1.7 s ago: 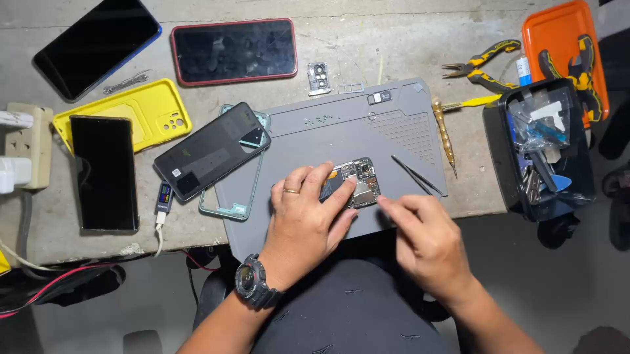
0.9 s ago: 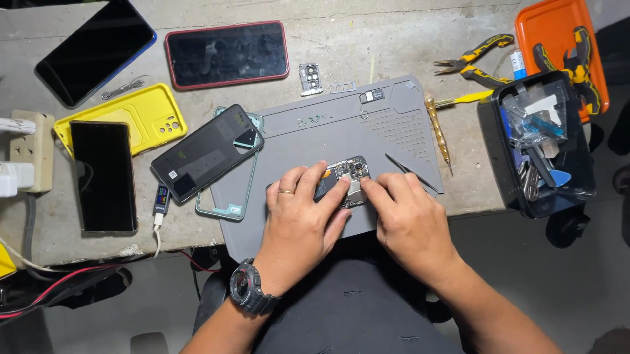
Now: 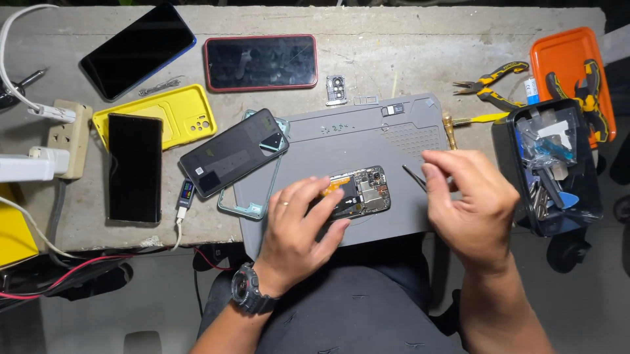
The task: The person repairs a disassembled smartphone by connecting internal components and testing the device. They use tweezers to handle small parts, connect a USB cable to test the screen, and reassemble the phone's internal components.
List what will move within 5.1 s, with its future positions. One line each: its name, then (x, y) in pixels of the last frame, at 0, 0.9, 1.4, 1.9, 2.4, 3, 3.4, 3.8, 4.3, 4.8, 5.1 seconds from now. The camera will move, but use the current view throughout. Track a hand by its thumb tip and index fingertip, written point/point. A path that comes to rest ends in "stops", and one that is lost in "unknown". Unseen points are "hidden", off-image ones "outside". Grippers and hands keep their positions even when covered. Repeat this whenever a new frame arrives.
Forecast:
left hand: (345, 218)/(339, 195) (315, 203)/(320, 200) (342, 220)/(346, 206) (341, 220)/(347, 207) (353, 222)/(354, 193) (358, 220)/(361, 187) (352, 225)/(362, 203) (349, 226)/(361, 205) (349, 227)/(361, 206) (342, 226)/(347, 208) (329, 222)/(332, 183)
right hand: (431, 162)/(425, 157) (393, 198)/(391, 193) (374, 214)/(366, 211) (370, 214)/(360, 209) (379, 209)/(371, 203) (381, 204)/(375, 200) (383, 205)/(377, 200) (384, 205)/(378, 199) (384, 202)/(380, 198) (384, 202)/(382, 196) (386, 202)/(384, 195)

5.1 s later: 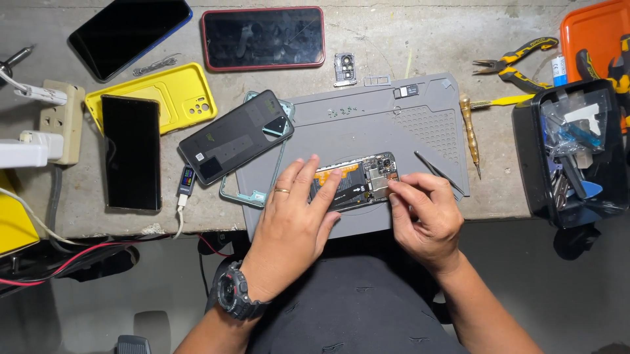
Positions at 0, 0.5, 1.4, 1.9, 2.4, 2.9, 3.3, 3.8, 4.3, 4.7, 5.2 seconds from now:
left hand: (335, 212)/(339, 171) (334, 214)/(336, 166) (335, 216)/(336, 165) (336, 216)/(336, 164) (336, 216)/(336, 164) (336, 216)/(335, 163) (338, 218)/(335, 164) (346, 228)/(335, 175) (347, 228)/(334, 177) (347, 231)/(339, 177) (364, 214)/(370, 194)

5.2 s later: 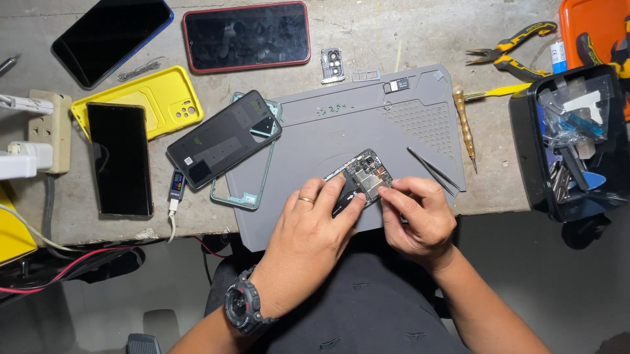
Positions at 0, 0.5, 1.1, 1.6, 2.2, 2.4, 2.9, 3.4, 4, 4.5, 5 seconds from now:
left hand: (355, 214)/(360, 194) (346, 218)/(360, 196) (344, 220)/(361, 199) stops
right hand: (386, 193)/(383, 190) (388, 193)/(382, 190) (396, 196)/(375, 193) (393, 197)/(370, 196) (389, 198)/(369, 197) (390, 200)/(370, 195) (393, 199)/(372, 193) (379, 191)/(377, 191) (378, 193)/(382, 196) stops

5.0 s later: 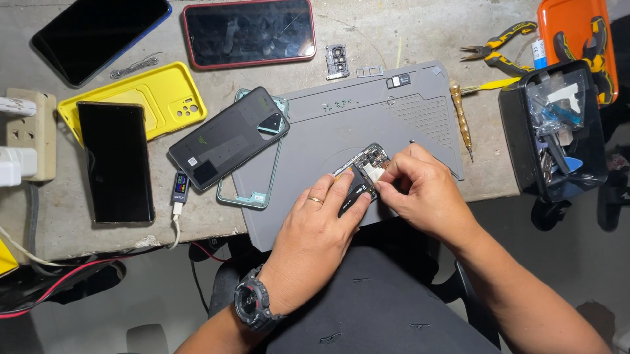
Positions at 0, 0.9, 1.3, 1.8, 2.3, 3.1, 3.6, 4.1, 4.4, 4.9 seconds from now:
disassembled smartphone with exposed circuit board: (352, 188) (353, 187) (350, 185) (349, 185) (351, 187) (351, 187) (356, 198) (213, 194) (170, 207) (96, 252)
left hand: (353, 214)/(365, 195) (364, 211)/(370, 181) (368, 205)/(371, 181) (357, 218)/(369, 184) (346, 218)/(342, 177) (349, 227)/(330, 181) (354, 209)/(351, 194) (223, 195)/(234, 166) (179, 206)/(181, 163) (57, 252)/(109, 206)
right hand: (382, 186)/(388, 189) (380, 186)/(389, 190) (380, 185)/(388, 187) (377, 186)/(387, 185) (377, 186)/(382, 184) (380, 186)/(382, 186) (398, 175)/(400, 163) (343, 203)/(339, 198) (324, 202)/(319, 202) (313, 203)/(310, 202)

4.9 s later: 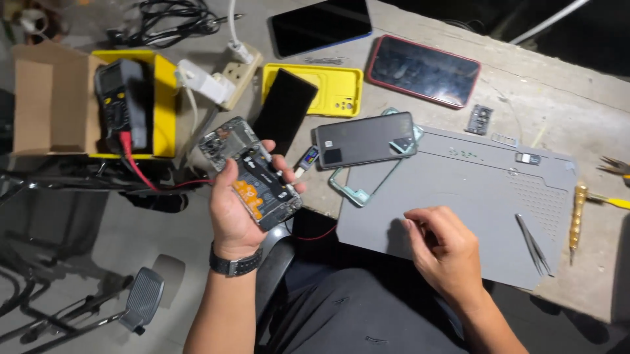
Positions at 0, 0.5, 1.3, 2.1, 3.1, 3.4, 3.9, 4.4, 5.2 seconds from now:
disassembled smartphone with exposed circuit board: (250, 174) (249, 192) (228, 202) (271, 168) (377, 159) (377, 157) (395, 136) (389, 133) (391, 139)
USB power meter on a white cable: (308, 158) (308, 158) (303, 157) (371, 234) (401, 238) (399, 231) (426, 218) (398, 214) (395, 215)
left hand: (233, 160)/(271, 147) (224, 176)/(276, 164) (201, 187)/(260, 172) (234, 146)/(301, 130) (338, 132)/(404, 114) (340, 133)/(406, 113) (396, 146)/(403, 122) (415, 140)/(387, 122) (431, 156)/(380, 110)
right hand: (408, 222)/(407, 220) (341, 197)/(335, 191) (308, 165)/(294, 164) (358, 248)/(361, 235) (397, 249)/(404, 231) (396, 241)/(399, 225) (418, 226)/(419, 201) (395, 222)/(404, 210) (391, 221)/(402, 210)

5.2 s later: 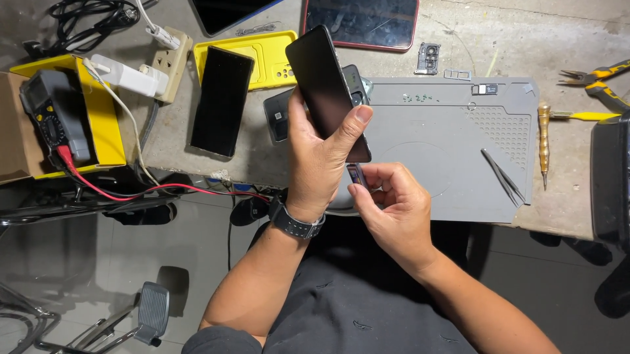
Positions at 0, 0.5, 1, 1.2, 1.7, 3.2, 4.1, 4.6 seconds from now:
disassembled smartphone with exposed circuit board: (329, 96) (327, 100) (331, 102) (351, 106) (393, 116) (389, 119) stops
USB power meter on a white cable: (357, 177) (354, 178) (356, 179) (349, 185) (358, 188) stops
left hand: (369, 104)/(315, 69) (369, 112)/(309, 78) (367, 117)/(311, 86) (380, 118)/(332, 80) (362, 121)/(369, 85) (360, 124)/(365, 89) stops
right hand: (352, 183)/(363, 170) (349, 186)/(357, 172) (350, 186)/(361, 173) (382, 173)/(372, 157) (398, 170)/(397, 149) (392, 173)/(393, 146) stops

